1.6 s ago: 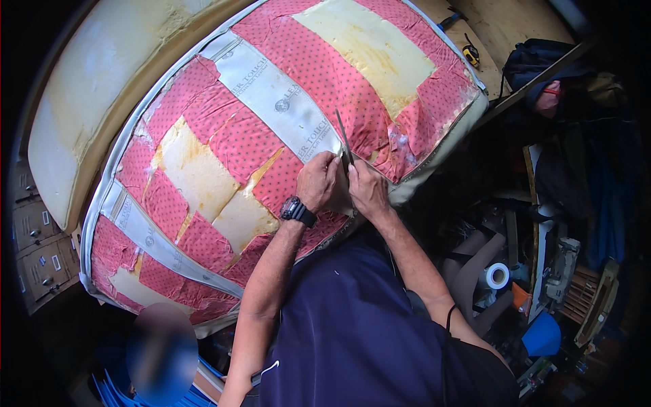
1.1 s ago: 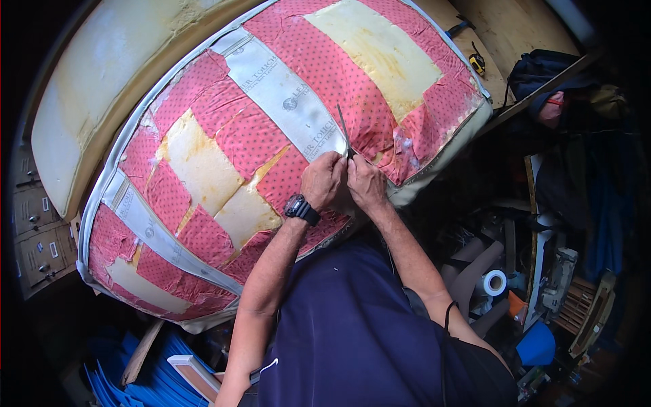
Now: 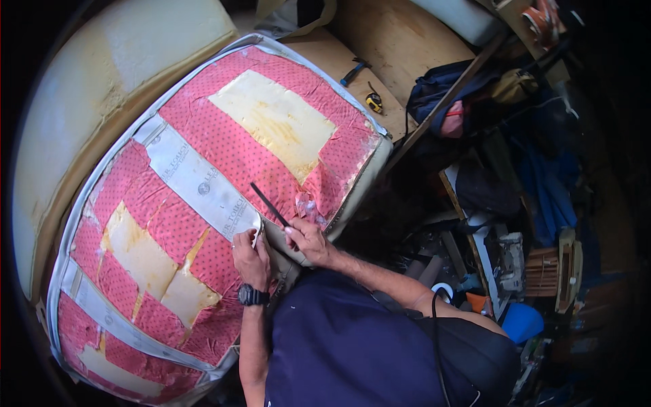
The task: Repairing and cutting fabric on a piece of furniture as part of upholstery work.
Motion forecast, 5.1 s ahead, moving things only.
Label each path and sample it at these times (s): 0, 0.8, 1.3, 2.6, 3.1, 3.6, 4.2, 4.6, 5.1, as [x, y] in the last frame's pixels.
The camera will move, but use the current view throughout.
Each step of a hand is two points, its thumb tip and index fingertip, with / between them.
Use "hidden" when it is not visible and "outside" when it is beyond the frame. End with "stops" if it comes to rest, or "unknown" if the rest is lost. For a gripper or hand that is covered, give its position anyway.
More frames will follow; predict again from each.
long thin knife: [276, 214] [265, 146] [272, 177] [269, 202] [266, 199] [264, 204] [261, 198] stops
large seat cushion with pink patterned fabric: [193, 214] [204, 233] [207, 226] stops
left hand: [260, 237]/[255, 234] [310, 245]/[292, 244] [281, 223]/[263, 222] [262, 226]/[260, 228] [258, 227]/[256, 229] [256, 228]/[255, 230] stops
right hand: [288, 229]/[288, 236] [289, 151]/[277, 151] [301, 148]/[281, 159] [279, 183]/[269, 196] [276, 174]/[267, 188] [272, 179]/[263, 193] [269, 175]/[261, 188] stops

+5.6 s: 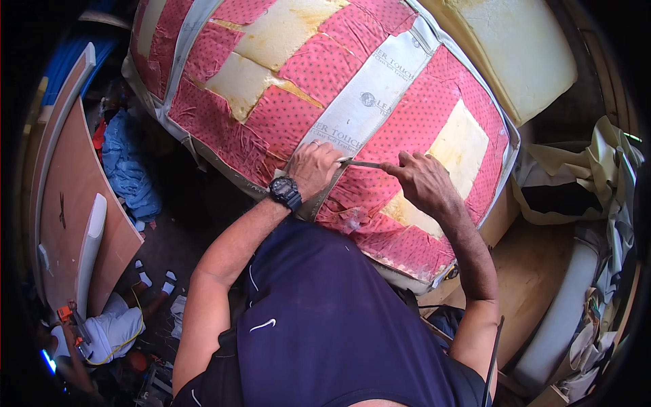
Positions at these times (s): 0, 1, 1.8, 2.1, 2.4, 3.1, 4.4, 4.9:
long thin knife: [371, 165] [366, 162] [373, 151] [377, 152] [379, 150] [418, 144] [400, 234] [377, 252]
large seat cushion with pink patterned fabric: [325, 98] [326, 98] [327, 96] [328, 97] [327, 94] [312, 79] [261, 40] [241, 36]
left hand: [338, 165]/[338, 156] [336, 156]/[334, 154] [333, 149]/[331, 146] [334, 151]/[332, 148] [330, 145]/[328, 142] [327, 158]/[326, 154] [154, 132]/[172, 116] [112, 119]/[127, 115]
right hand: [402, 172]/[387, 167] [391, 167]/[376, 160] [398, 158]/[386, 153] [404, 158]/[391, 152] [409, 155]/[394, 152] [418, 160]/[417, 147] [378, 245]/[394, 248] [352, 265]/[344, 271]

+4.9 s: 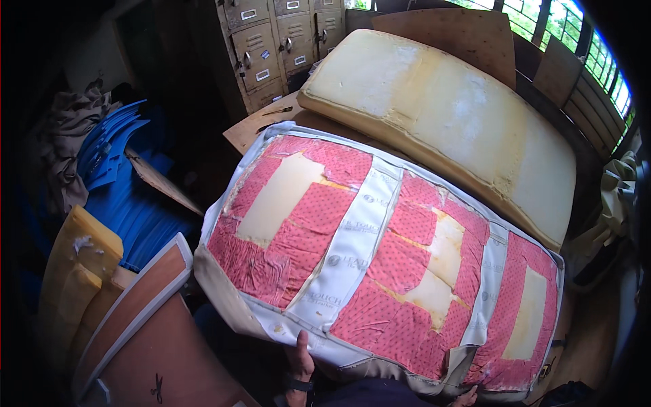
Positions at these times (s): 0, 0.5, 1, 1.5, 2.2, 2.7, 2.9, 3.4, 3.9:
long thin knife: [497, 370] [487, 391] [489, 385] [480, 386] [536, 364] [523, 358] [527, 345] [526, 336] [526, 353]
large seat cushion with pink patterned fabric: [397, 259] [408, 264] [438, 280] [483, 298] [480, 309] [463, 298] [460, 290] [465, 306] [455, 297]
left hand: [293, 330]/[294, 321] [279, 294]/[279, 291] [275, 297]/[280, 305] [318, 365]/[318, 365] [431, 404]/[424, 399] [401, 388]/[402, 378] [399, 375]/[401, 365] [431, 378]/[418, 365] [474, 335]/[468, 333]
right hand: [474, 386]/[467, 392] [486, 395]/[477, 400] [479, 391]/[472, 404] [470, 399]/[467, 404] [527, 380]/[524, 382] [514, 375]/[511, 376] [525, 358]/[521, 359] [525, 353]/[522, 352] [527, 361]/[524, 354]

